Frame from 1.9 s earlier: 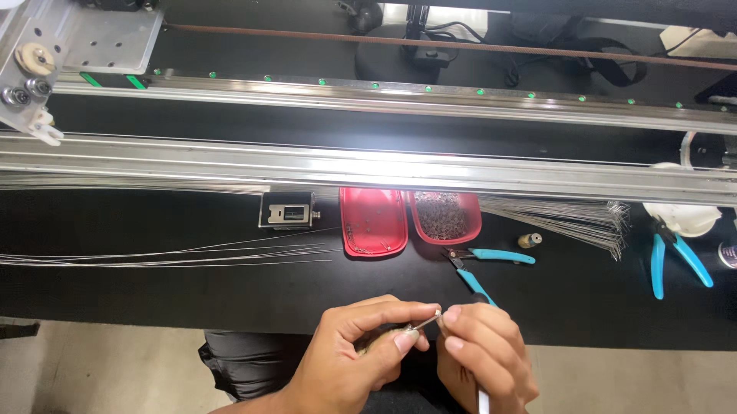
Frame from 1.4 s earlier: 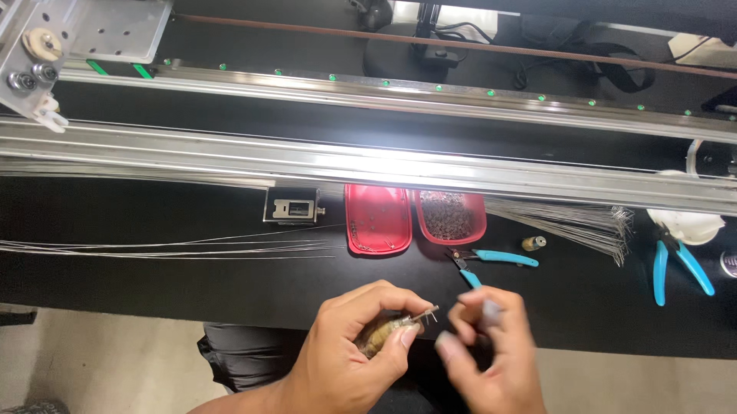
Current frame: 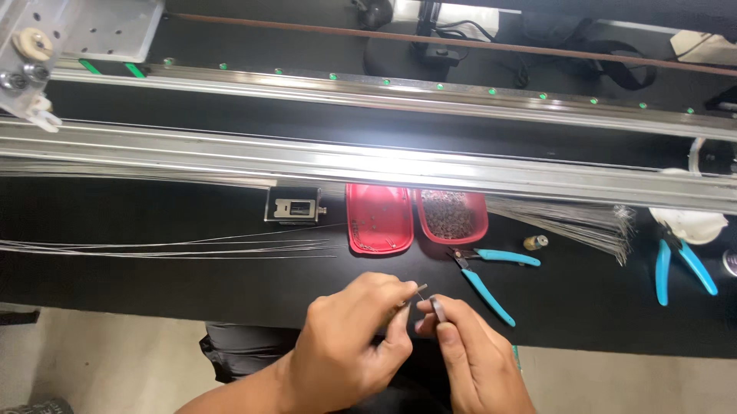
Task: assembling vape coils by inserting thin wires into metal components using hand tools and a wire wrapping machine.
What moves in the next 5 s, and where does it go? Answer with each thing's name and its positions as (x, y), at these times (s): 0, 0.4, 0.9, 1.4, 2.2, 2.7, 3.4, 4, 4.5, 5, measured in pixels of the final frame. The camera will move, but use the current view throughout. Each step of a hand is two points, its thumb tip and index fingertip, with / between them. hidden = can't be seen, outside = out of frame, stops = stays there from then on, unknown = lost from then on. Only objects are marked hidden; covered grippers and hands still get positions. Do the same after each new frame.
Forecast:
wooden-handled coil rod tool: (405, 299) (387, 321) (392, 325) (386, 327) (436, 231) (375, 209) (370, 315) (383, 325) (372, 321) (374, 323)
dark-handled flat-nose pliers: (440, 314) (426, 317) (425, 319) (426, 318) (463, 317) (448, 330) (489, 351) (481, 314) (446, 319) (418, 313)
small wire coil: (418, 292) (419, 299) (422, 307) (419, 309) hidden hidden hidden hidden hidden hidden
small wire coil: hidden hidden hidden hidden hidden hidden hidden (429, 305) (409, 298) (411, 299)
left hand: (398, 310)/(412, 290) (405, 317)/(414, 297) (402, 327)/(415, 306) (400, 326)/(413, 310) (416, 248)/(442, 218) (368, 221)/(362, 222) (409, 332)/(420, 303) (409, 325)/(428, 304) (391, 315)/(406, 301) (390, 318)/(407, 301)
right hand: (446, 326)/(422, 306) (431, 327)/(411, 306) (433, 331)/(417, 320) (434, 328)/(416, 332) (451, 325)/(441, 324) (431, 337)/(427, 336) (432, 320)/(432, 320) (435, 311)/(436, 306) (432, 332)/(424, 304) (425, 321)/(410, 308)

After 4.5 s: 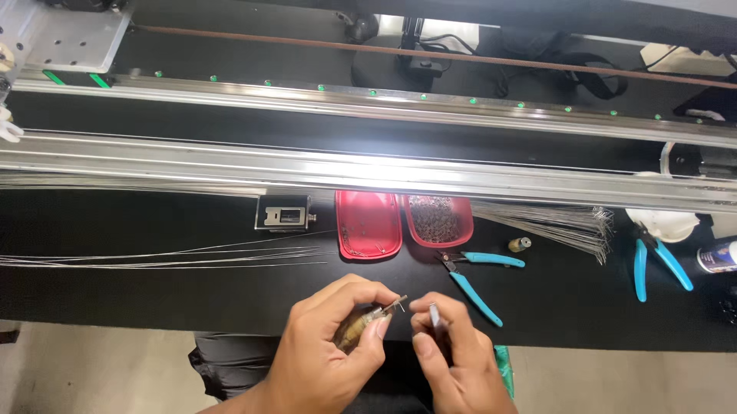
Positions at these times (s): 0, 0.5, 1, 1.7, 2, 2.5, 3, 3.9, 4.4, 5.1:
wooden-handled coil rod tool: (362, 327) (364, 329) (364, 325) (373, 330) (378, 329) (376, 327) (371, 317) (354, 219) (358, 236) (332, 355)
dark-handled flat-nose pliers: (436, 323) (408, 317) (420, 317) (411, 323) (409, 322) (413, 318) (408, 321) (390, 337) (415, 345) (429, 350)
left hand: (381, 321)/(395, 305) (380, 323)/(397, 305) (383, 316)/(395, 302) (393, 327)/(405, 315) (389, 331)/(401, 309) (396, 326)/(403, 311) (390, 319)/(402, 299) (349, 231)/(336, 227) (355, 244)/(359, 234) (368, 355)/(374, 350)
right hand: (422, 336)/(414, 308) (415, 325)/(400, 313) (425, 324)/(406, 315) (419, 331)/(402, 326) (415, 330)/(404, 328) (423, 328)/(403, 326) (415, 333)/(400, 327) (391, 345)/(388, 352) (396, 346)/(406, 361) (390, 349)/(386, 340)

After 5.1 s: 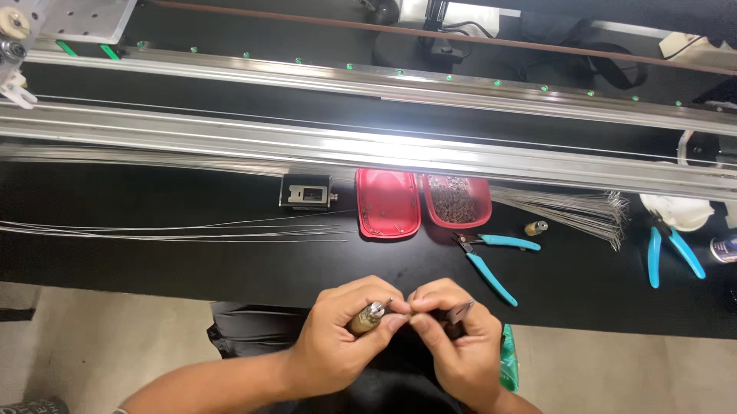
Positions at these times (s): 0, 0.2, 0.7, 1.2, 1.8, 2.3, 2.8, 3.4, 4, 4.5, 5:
wooden-handled coil rod tool: (367, 317) (378, 305) (382, 308) (372, 303) (369, 304) (377, 305) (380, 305) (385, 306) (395, 280) (367, 212) (389, 216)
dark-handled flat-nose pliers: (457, 316) (471, 291) (465, 295) (412, 297) (412, 299) (415, 299) (415, 302) (422, 302) (473, 300) (458, 316) (455, 315)
small wire coil: hidden (423, 283) (420, 292) (404, 286) (403, 283) (408, 287) (411, 289) (415, 291) (422, 276) hidden hidden
left hand: (401, 318)/(406, 313) (407, 309)/(413, 287) (400, 308)/(417, 290) (389, 298)/(405, 284) (386, 294)/(401, 285) (395, 299)/(405, 289) (398, 297)/(413, 293) (403, 304)/(413, 290) (409, 286)/(422, 276) (367, 221)/(370, 212) (387, 224)/(388, 224)
right hand: (419, 315)/(415, 307) (434, 289)/(434, 283) (422, 297)/(432, 276) (421, 307)/(406, 294) (419, 309)/(403, 296) (422, 309)/(407, 311) (425, 311)/(412, 314) (430, 308)/(413, 317) (457, 306)/(453, 318) (439, 321)/(449, 332) (432, 317)/(439, 322)

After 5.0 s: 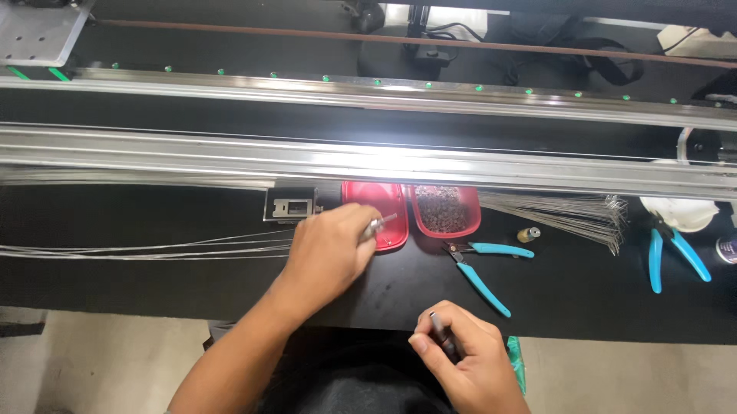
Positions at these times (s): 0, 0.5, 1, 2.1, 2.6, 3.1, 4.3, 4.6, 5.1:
wooden-handled coil rod tool: (373, 228) (375, 324) hidden (357, 336) (359, 335) (354, 326) (365, 329) (371, 328) (408, 231)
dark-handled flat-nose pliers: (441, 331) (461, 313) (589, 301) (437, 320) (406, 321) (404, 320) (408, 324) (413, 319) (452, 321)
small wire coil: hidden hidden (532, 283) (394, 318) (395, 313) (386, 304) (401, 314) (404, 314) hidden
left hand: (372, 236)/(372, 236) (414, 331)/(418, 329) unknown
right hand: (417, 334)/(424, 339) (422, 335)/(423, 314) (531, 287)/(536, 286) (414, 348)/(421, 291) (413, 336)/(397, 321) (413, 332)/(393, 315) (417, 330)/(400, 337) (418, 325)/(410, 360) (437, 330)/(434, 340)

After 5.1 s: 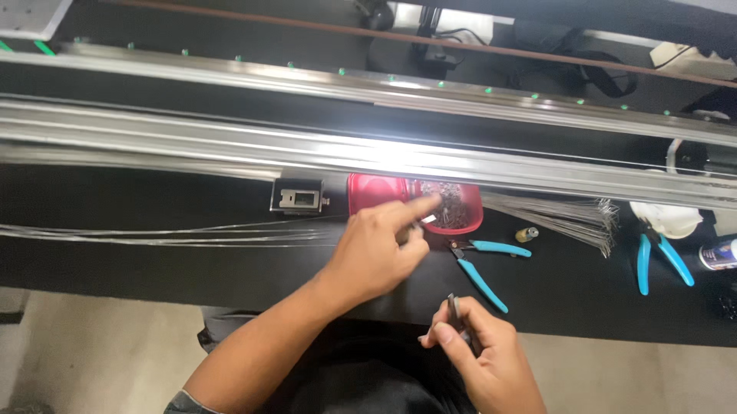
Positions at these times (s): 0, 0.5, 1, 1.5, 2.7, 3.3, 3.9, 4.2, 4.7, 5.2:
wooden-handled coil rod tool: (415, 228) (407, 195) (405, 197) (403, 199) (392, 211) (389, 249) (369, 259) (389, 310) (387, 329) (394, 319)
dark-handled flat-nose pliers: (455, 316) (458, 327) (461, 326) (475, 320) (485, 303) (483, 303) (476, 290) (462, 288) (482, 305) (485, 308)
left hand: (412, 236)/(435, 205) (385, 207)/(382, 211) (393, 211)/(382, 211) (398, 210)/(384, 210) (387, 220)/(385, 214) (373, 238)/(369, 247) (400, 257)/(408, 253) (407, 298)/(425, 285) (411, 330)/(429, 315) (422, 320)/(438, 303)
right hand: (441, 325)/(437, 335) (442, 334)/(440, 343) (445, 333)/(442, 341) (457, 326)/(454, 332) (452, 297)/(448, 295) (450, 300)/(448, 299) (441, 288)/(439, 283) (430, 287)/(428, 285) (449, 306)/(445, 304) (454, 304)/(444, 303)

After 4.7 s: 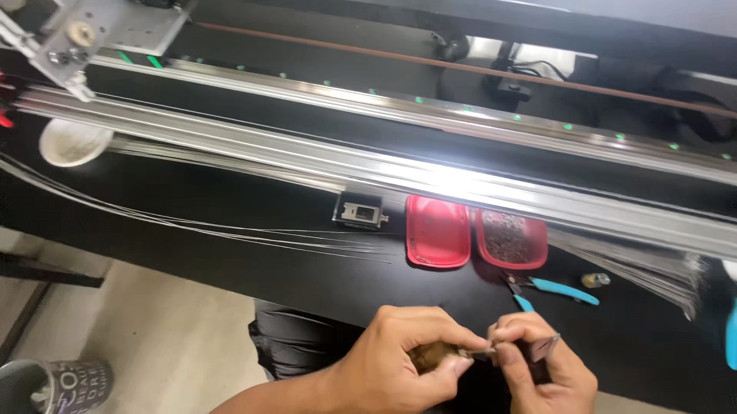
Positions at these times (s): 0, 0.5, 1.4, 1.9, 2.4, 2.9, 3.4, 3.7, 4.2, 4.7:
wooden-handled coil rod tool: (438, 355) (446, 346) (467, 334) (441, 331) (449, 333) (445, 335) (445, 334) (439, 328) (476, 288) (473, 321)
dark-handled flat-nose pliers: (539, 348) (542, 352) (481, 336) (478, 334) (472, 337) (471, 336) (476, 333) (490, 335) (540, 345) (506, 330)
small wire coil: (491, 350) (499, 339) (482, 323) (474, 314) (471, 320) (473, 323) (474, 323) (470, 318) (512, 285) (507, 317)
left hand: (461, 361)/(483, 349) (474, 353)/(493, 339) (465, 330)/(481, 317) (456, 325)/(471, 313) (460, 332)/(470, 316) (460, 335)/(475, 318) (461, 336)/(472, 319) (455, 327)/(470, 314) (495, 294)/(508, 286) (493, 326)/(510, 315)
right hand: (502, 344)/(498, 341) (509, 343)/(498, 339) (488, 348)/(469, 329) (484, 345)/(461, 327) (478, 347)/(459, 336) (478, 344)/(462, 350) (487, 342)/(465, 347) (493, 344)/(471, 350) (516, 343)/(505, 332) (513, 339)/(492, 328)

